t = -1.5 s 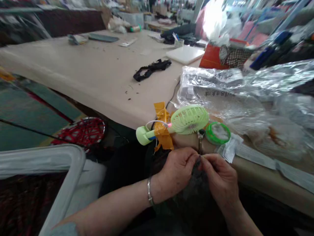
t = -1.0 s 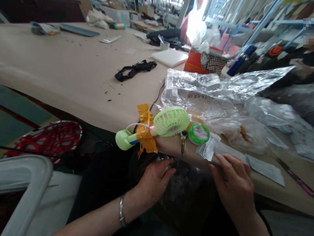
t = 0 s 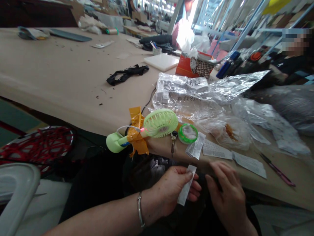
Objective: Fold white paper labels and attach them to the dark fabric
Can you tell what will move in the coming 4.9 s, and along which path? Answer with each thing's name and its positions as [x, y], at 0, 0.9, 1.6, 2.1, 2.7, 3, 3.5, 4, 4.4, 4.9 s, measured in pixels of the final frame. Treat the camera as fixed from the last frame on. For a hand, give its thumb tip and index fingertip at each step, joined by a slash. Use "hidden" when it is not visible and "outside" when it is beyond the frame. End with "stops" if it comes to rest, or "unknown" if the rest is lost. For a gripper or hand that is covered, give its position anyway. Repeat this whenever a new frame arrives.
white paper label: [187, 186] [183, 193] [181, 190] [181, 193] [177, 189] [176, 190] [175, 191] [179, 204] [177, 205] [173, 195]
white paper label: hidden hidden [250, 163] [245, 171] hidden hidden hidden hidden hidden hidden
left hand: [195, 172]/[198, 178] [192, 180]/[191, 182] [189, 173]/[191, 181] [188, 175]/[191, 182] [186, 179]/[185, 180] [185, 176]/[183, 179] [188, 178]/[184, 183] [193, 191]/[191, 205] [194, 193]/[190, 206] [187, 182]/[184, 193]
right hand: [207, 178]/[208, 164] [190, 201]/[183, 204] [229, 176]/[237, 162] [246, 180]/[242, 173] [180, 196]/[173, 198] [181, 199]/[174, 200] [181, 202]/[173, 200] [190, 202]/[180, 181] [189, 200]/[180, 185] [186, 187]/[184, 171]

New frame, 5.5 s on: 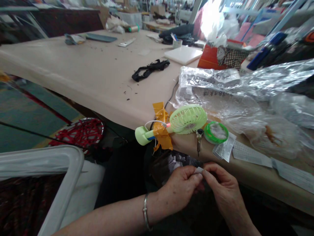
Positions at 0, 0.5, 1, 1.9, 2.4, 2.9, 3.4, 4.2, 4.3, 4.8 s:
white paper label: [199, 171] [197, 162] [197, 162] hidden hidden hidden hidden hidden hidden hidden
white paper label: hidden hidden hidden [226, 146] [229, 151] [227, 150] [227, 174] [200, 193] [200, 193] [208, 195]
white paper label: hidden hidden hidden hidden hidden hidden hidden [249, 153] [248, 153] [241, 166]
left hand: [203, 176]/[204, 187] [196, 160]/[200, 169] [195, 158]/[199, 167] [191, 164]/[195, 162] [207, 178]/[211, 181] [227, 179]/[225, 184] [228, 167]/[232, 180] [212, 183]/[210, 189] [211, 184]/[210, 190] [217, 184]/[215, 187]
right hand: [203, 171]/[203, 176] [200, 163]/[200, 167] [200, 159]/[200, 163] [227, 166]/[228, 158] [233, 165]/[229, 161] [227, 160]/[227, 160] [226, 189]/[222, 188] [239, 149]/[240, 143] [251, 157]/[251, 158] [247, 172]/[243, 165]

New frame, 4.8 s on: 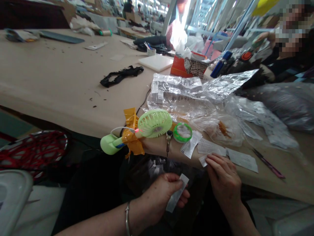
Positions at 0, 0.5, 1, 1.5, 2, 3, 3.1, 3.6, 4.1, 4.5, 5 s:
white paper label: [177, 193] [179, 191] [178, 192] [179, 194] [180, 195] [175, 195] [177, 198] [177, 204] [173, 196] [172, 193] [168, 170]
white paper label: hidden hidden [242, 158] [242, 159] [196, 184] hidden hidden hidden hidden hidden hidden
left hand: [186, 181]/[185, 184] [188, 177]/[189, 180] [185, 175]/[188, 182] [185, 179]/[187, 185] [189, 180]/[192, 184] [183, 178]/[188, 186] [186, 182]/[189, 192] [189, 192]/[188, 203] [186, 182]/[187, 190] [182, 179]/[184, 187] [171, 175]/[173, 181]
right hand: [209, 165]/[205, 160] [185, 194]/[178, 198] [216, 177]/[217, 170] [230, 172]/[233, 160] [201, 193]/[196, 193] [191, 194]/[191, 182] [189, 189]/[186, 175] [187, 195]/[180, 187] [184, 189]/[181, 174] [185, 179]/[183, 176] [172, 171]/[173, 173]

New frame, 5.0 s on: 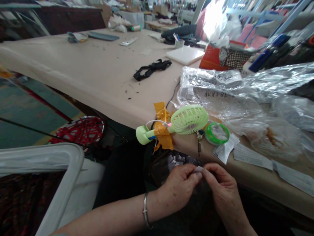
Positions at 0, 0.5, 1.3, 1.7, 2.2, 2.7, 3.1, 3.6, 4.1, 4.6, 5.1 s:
white paper label: [198, 170] [198, 164] [198, 161] [197, 167] hidden hidden hidden hidden hidden hidden hidden
white paper label: hidden hidden hidden hidden [224, 149] [217, 177] [208, 186] [212, 190] [213, 192] [212, 193] [208, 192]
white paper label: hidden hidden hidden hidden hidden [256, 155] [256, 155] [234, 184] hidden hidden hidden
left hand: [201, 176]/[204, 182] [196, 160]/[199, 169] [196, 156]/[199, 167] [195, 161]/[198, 171] [195, 175]/[199, 176] [227, 169]/[224, 175] [218, 174]/[219, 179] [220, 178]/[225, 182] [230, 187]/[228, 187] [229, 188]/[226, 187] [223, 181]/[223, 184]
right hand: [203, 171]/[202, 173] [200, 163]/[200, 167] [201, 159]/[200, 161] [201, 168]/[199, 164] [226, 163]/[223, 154] [221, 195]/[213, 193] [239, 168]/[245, 155] [233, 192]/[227, 190] [215, 200]/[208, 200] [219, 200]/[211, 201] [226, 201]/[222, 191]

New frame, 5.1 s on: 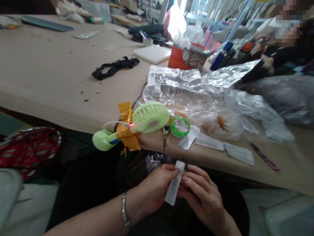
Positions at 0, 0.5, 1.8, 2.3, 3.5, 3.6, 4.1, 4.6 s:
white paper label: [175, 183] [175, 184] [172, 184] [176, 199] [169, 188] [168, 187] [165, 164] [165, 158]
left hand: [186, 170]/[187, 173] [183, 170]/[186, 175] [181, 169]/[185, 175] [189, 187]/[187, 199] [180, 175]/[182, 184] [179, 174]/[181, 182] [166, 168]/[170, 173] [162, 156]/[166, 164]
right hand: [189, 187]/[185, 179] [231, 166]/[231, 158] [187, 183]/[188, 172] [185, 192]/[179, 182] [181, 175]/[179, 169] [179, 174]/[178, 173] [168, 164]/[169, 167] [167, 158]/[167, 161]

